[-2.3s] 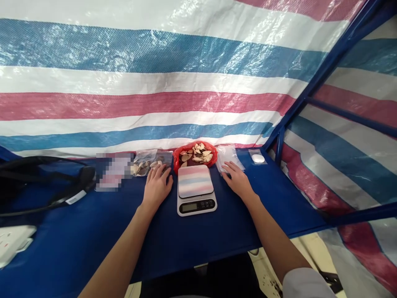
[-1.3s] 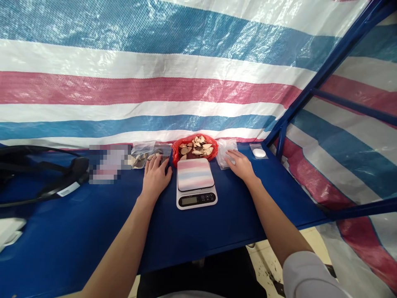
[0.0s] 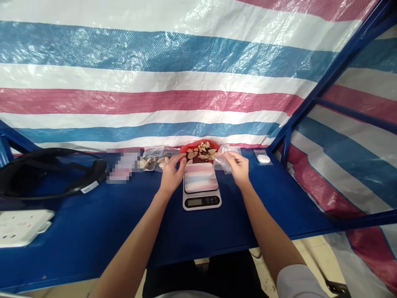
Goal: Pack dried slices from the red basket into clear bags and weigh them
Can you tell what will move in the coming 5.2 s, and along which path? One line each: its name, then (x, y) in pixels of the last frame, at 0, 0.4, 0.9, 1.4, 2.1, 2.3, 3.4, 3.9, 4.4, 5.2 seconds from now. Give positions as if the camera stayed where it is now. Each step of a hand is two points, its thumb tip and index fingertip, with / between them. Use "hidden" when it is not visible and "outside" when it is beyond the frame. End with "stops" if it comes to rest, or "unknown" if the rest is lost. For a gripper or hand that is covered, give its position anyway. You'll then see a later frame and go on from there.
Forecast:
clear plastic zip bag: (225, 160) (203, 166) (200, 162) (200, 164) (202, 159) (198, 157) (188, 167) (191, 167) (197, 159) (198, 161)
left hand: (185, 159)/(188, 155) (199, 158)/(199, 155) (192, 157)/(192, 154) (192, 151)/(194, 149) (196, 148)/(195, 149) (195, 151)/(194, 153) (194, 153)/(192, 160) (196, 153)/(191, 161) (206, 163)/(197, 143) (204, 164)/(200, 146)
right hand: (224, 153)/(220, 154) (212, 157)/(212, 159) (211, 156)/(208, 159) (196, 146)/(194, 146) (203, 144)/(202, 142) (203, 144)/(201, 142) (197, 155)/(194, 154) (201, 156)/(202, 160) (202, 154)/(205, 160) (200, 151)/(198, 152)

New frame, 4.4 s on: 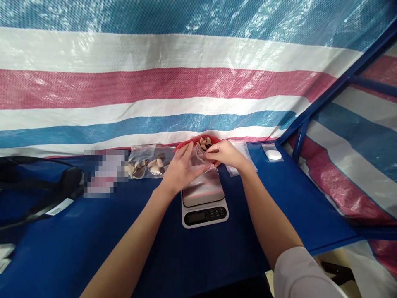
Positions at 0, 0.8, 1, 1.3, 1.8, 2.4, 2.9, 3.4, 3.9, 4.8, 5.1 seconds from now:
clear plastic zip bag: (197, 164) (198, 167) (195, 167) (195, 163) (183, 157) (175, 160) (177, 161) (180, 162) (186, 168) (183, 168) (179, 162)
pale dried slices: hidden hidden hidden hidden hidden hidden hidden (209, 149) (200, 146) hidden hidden
left hand: (208, 168)/(196, 142) (206, 167)/(200, 146) (206, 167)/(198, 146) (205, 168)/(198, 145) (194, 156)/(188, 144) (188, 152)/(181, 142) (189, 152)/(185, 147) (193, 154)/(190, 149) (202, 163)/(200, 149) (200, 160)/(195, 144) (193, 155)/(187, 143)
right hand: (203, 157)/(208, 163) (200, 154)/(198, 155) (197, 163)/(198, 166) (198, 158)/(199, 163) (206, 148)/(203, 145) (216, 152)/(211, 149) (210, 157)/(205, 146) (209, 152)/(204, 150) (201, 148)/(197, 142) (195, 156)/(187, 150) (201, 150)/(196, 145)

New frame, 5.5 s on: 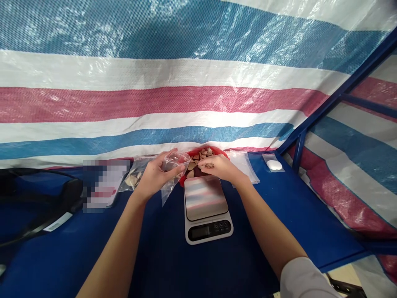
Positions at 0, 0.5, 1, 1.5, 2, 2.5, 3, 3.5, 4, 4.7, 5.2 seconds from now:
clear plastic zip bag: (173, 174) (171, 174) (174, 175) (176, 175) (185, 178) (187, 180) (185, 174) (186, 175) (186, 176) (189, 176) (187, 181)
pale dried slices: hidden hidden hidden hidden hidden hidden hidden hidden (210, 168) (203, 165) (192, 173)
left hand: (186, 166)/(180, 152) (185, 168)/(181, 153) (189, 170)/(186, 156) (191, 170)/(188, 156) (200, 176)/(198, 160) (203, 177)/(202, 164) (198, 171)/(193, 154) (199, 172)/(193, 156) (199, 172)/(193, 155) (204, 177)/(200, 158) (205, 178)/(205, 165)
right hand: (202, 169)/(196, 167) (197, 164)/(191, 161) (203, 168)/(202, 169) (200, 165)/(200, 168) (200, 165)/(197, 165) (197, 170)/(189, 171) (220, 161)/(214, 161) (216, 167)/(212, 167) (210, 168)/(209, 169) (205, 166)/(203, 165) (198, 170)/(193, 177)

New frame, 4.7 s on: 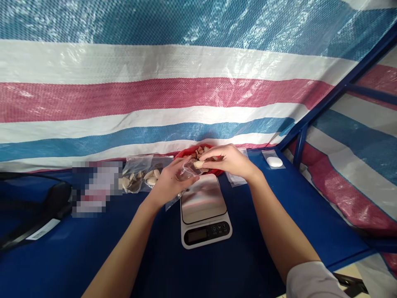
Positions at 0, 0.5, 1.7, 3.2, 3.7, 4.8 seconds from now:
clear plastic zip bag: (184, 177) (182, 182) (180, 178) (181, 184) (183, 183) (204, 186)
pale dried slices: (198, 165) (186, 174) hidden hidden hidden hidden
left hand: (199, 178)/(196, 157) (201, 178)/(201, 165) (194, 174)/(191, 160) (200, 179)/(199, 167) (201, 179)/(199, 161) (196, 196)/(192, 176)
right hand: (201, 166)/(198, 165) (193, 170)/(188, 178) (203, 169)/(200, 172) (192, 171)/(186, 176) (191, 171)/(186, 171) (228, 185)/(226, 182)

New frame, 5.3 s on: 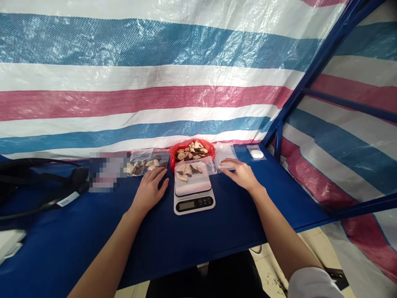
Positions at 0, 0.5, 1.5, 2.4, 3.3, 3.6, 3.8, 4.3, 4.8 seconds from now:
left hand: (169, 179)/(171, 170) (171, 182)/(171, 173) (171, 182)/(172, 173) (184, 178)/(187, 168) (196, 157)/(198, 156) (200, 158)/(200, 157) (193, 156)/(192, 158) (190, 155)/(190, 160) (187, 156)/(187, 158)
right hand: (222, 169)/(220, 166) (218, 179)/(215, 170) (219, 178)/(215, 171) (209, 165)/(208, 161) (203, 160)/(201, 156) (203, 157)/(200, 154) (209, 156)/(207, 151) (201, 155)/(199, 156) (203, 157)/(203, 157)

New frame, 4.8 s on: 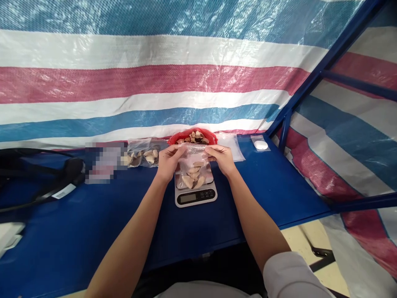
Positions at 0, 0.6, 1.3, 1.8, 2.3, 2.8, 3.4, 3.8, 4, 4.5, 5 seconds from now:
clear plastic zip bag: (195, 168) (197, 171) (197, 170) (197, 171) (198, 172) (198, 172) (199, 174) (200, 175) (199, 174) (197, 175) (197, 171)
left hand: (188, 147)/(187, 150) (184, 150)/(184, 153) (185, 151)/(184, 154) (187, 152)/(186, 155) (190, 154)/(188, 155) (190, 154)/(189, 154) (193, 156)/(191, 156) (193, 156)/(192, 156) (194, 156)/(192, 156) (193, 156)/(191, 157) (198, 151)/(194, 152)
right hand: (205, 149)/(204, 148) (206, 148)/(206, 149) (204, 149)/(203, 151) (202, 150)/(202, 151) (202, 151)/(202, 152) (201, 152)/(201, 153) (200, 154)/(200, 156) (202, 153)/(200, 156) (201, 154)/(199, 157) (201, 154)/(199, 156) (204, 151)/(201, 152)

